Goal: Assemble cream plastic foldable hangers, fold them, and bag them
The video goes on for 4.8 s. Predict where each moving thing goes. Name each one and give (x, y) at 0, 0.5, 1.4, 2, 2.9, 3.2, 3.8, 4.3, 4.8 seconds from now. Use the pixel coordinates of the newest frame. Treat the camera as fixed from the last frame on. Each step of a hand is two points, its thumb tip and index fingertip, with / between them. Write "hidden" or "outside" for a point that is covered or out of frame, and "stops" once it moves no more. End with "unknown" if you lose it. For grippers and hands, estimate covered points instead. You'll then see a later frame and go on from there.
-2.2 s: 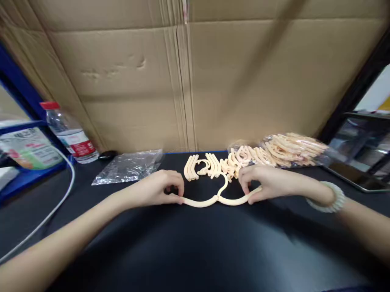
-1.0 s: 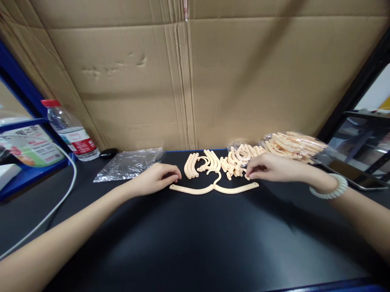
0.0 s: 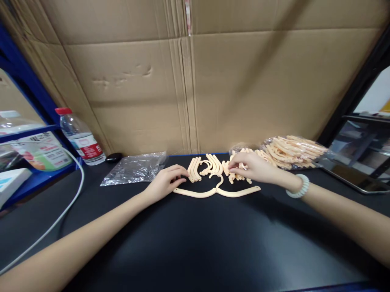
cream hanger arm: (190, 168) (190, 168) (179, 162) (198, 175) (196, 203) (197, 207) (197, 201) (198, 192) (193, 192)
cream hanger hook: (204, 162) (202, 166) (218, 153) (229, 186) (227, 189) (227, 189) (229, 188) (226, 184) (224, 183)
left hand: (185, 178)/(190, 178) (184, 178)/(193, 175) (182, 172)/(185, 177) (204, 186)/(196, 183) (211, 202)/(207, 211) (209, 206)/(208, 216) (217, 207)/(211, 208) (216, 200)/(202, 188) (217, 204)/(201, 197)
right hand: (230, 169)/(230, 173) (203, 175)/(207, 178) (231, 146)/(227, 147) (232, 180)/(226, 180) (223, 198)/(224, 200) (222, 198)/(228, 200) (221, 201)/(231, 203) (219, 198)/(227, 206) (231, 162)/(228, 164)

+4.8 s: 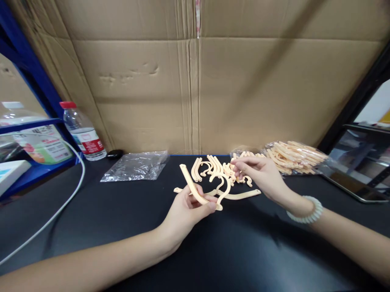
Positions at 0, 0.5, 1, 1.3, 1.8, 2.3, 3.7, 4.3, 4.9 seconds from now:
cream hanger arm: (195, 191) (189, 190) (187, 190) (187, 190) (186, 190) (188, 190) (191, 200) (185, 175) (191, 188)
cream hanger hook: (227, 184) (229, 182) (227, 181) (227, 180) (227, 180) (225, 179) (208, 199) (212, 187) (222, 174)
cream hanger arm: (220, 165) (218, 162) (218, 162) (218, 161) (222, 157) (239, 169) (233, 188) (236, 186) (239, 197)
left hand: (219, 204)/(202, 197) (216, 198)/(198, 194) (216, 198)/(195, 194) (215, 197)/(196, 194) (216, 198)/(199, 192) (215, 197)/(205, 192) (224, 213)/(219, 211) (202, 185)/(193, 182) (184, 185)/(183, 182)
right hand: (234, 164)/(230, 166) (221, 170)/(223, 176) (222, 166)/(221, 171) (221, 169)/(219, 172) (218, 158)/(218, 159) (250, 162)/(246, 159) (223, 215)/(222, 211) (242, 183)/(246, 181) (256, 198)/(260, 194)

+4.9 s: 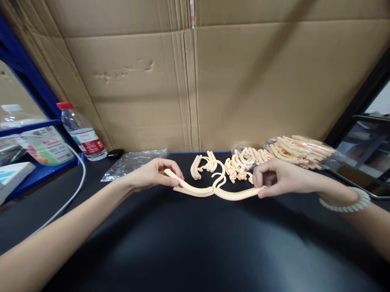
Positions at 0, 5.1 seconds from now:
cream hanger arm: (189, 187) (195, 199)
left hand: (182, 185)/(181, 181) (186, 174)/(195, 171)
right hand: (257, 196)/(261, 191) (206, 168)/(205, 165)

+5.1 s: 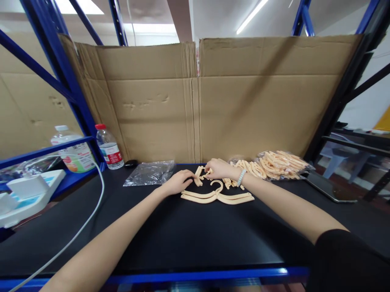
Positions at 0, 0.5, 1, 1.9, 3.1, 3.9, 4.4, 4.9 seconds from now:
cream hanger arm: (197, 173) (194, 175) (190, 173) (195, 168) (198, 192) (198, 189) (196, 187) (193, 186)
cream hanger hook: (207, 173) (205, 173) (206, 174) (224, 174) (224, 183) (226, 183) (225, 184) (214, 179)
left hand: (192, 180)/(198, 179) (189, 183)/(196, 181) (187, 172)/(192, 174) (203, 175)/(191, 168) (208, 194)/(206, 195) (210, 194)/(207, 192) (210, 193)/(205, 190) (212, 194)/(211, 193)
right hand: (208, 176)/(207, 174) (204, 177)/(203, 176) (207, 173)/(206, 175) (226, 177)/(226, 165) (217, 191)/(216, 192) (217, 192)/(220, 194) (216, 194)/(217, 195) (233, 175)/(229, 175)

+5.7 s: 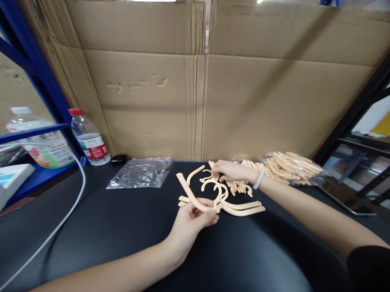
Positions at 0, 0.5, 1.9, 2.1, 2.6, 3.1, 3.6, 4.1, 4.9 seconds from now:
cream hanger arm: (184, 204) (184, 204) (184, 204) (184, 204) (184, 204) (184, 204) (184, 204) (184, 204) (211, 207)
cream hanger arm: (193, 198) (192, 198) (194, 202) (193, 204) (191, 203) (190, 198) (195, 186) (200, 213) (209, 213)
cream hanger hook: (218, 186) (217, 187) (207, 202) (206, 205) (207, 203) (222, 187) (226, 170) (224, 190) (224, 190)
cream hanger arm: (214, 166) (226, 156) (236, 192) (235, 194) (230, 200) (249, 199) (247, 192) (245, 216) (242, 215)
left hand: (220, 210)/(214, 206) (220, 211)/(214, 206) (225, 221)/(220, 217) (225, 222)/(220, 219) (223, 220)/(217, 218) (221, 208)/(217, 204) (197, 188)/(195, 182) (196, 213)/(194, 211) (206, 212)/(207, 218)
right hand: (221, 178)/(216, 180) (227, 161)/(224, 159) (227, 209)/(224, 204) (227, 211)/(224, 208) (226, 218)/(229, 215) (230, 209)/(236, 203) (253, 196)/(252, 191) (257, 214)/(258, 211) (252, 213)/(250, 208)

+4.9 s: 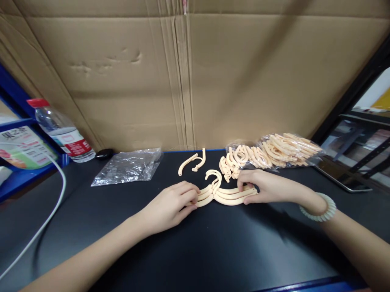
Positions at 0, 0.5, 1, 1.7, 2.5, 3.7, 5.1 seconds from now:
cream hanger arm: (202, 197) (201, 192) (191, 193) (191, 193) (191, 193) (191, 193) hidden
cream hanger arm: (202, 203) (201, 198) (190, 200) (190, 200) (190, 200) (190, 200) hidden
cream hanger arm: (186, 161) (186, 161) (186, 161) (185, 162) (185, 162) (176, 162) (183, 195)
cream hanger hook: (200, 162) (200, 162) (200, 162) (200, 162) (200, 162) (193, 168) (229, 179)
left hand: (195, 203)/(197, 209) (195, 199)/(196, 203) (183, 184)/(188, 185) (174, 176)/(181, 172) (177, 176)/(184, 170) (175, 175)/(180, 178) (204, 197)/(195, 198)
right hand: (245, 200)/(243, 195) (242, 195)/(243, 189) (247, 174)/(252, 178) (246, 176)/(252, 181) (245, 173)/(252, 179) (193, 176)/(189, 175) (219, 190)/(219, 187)

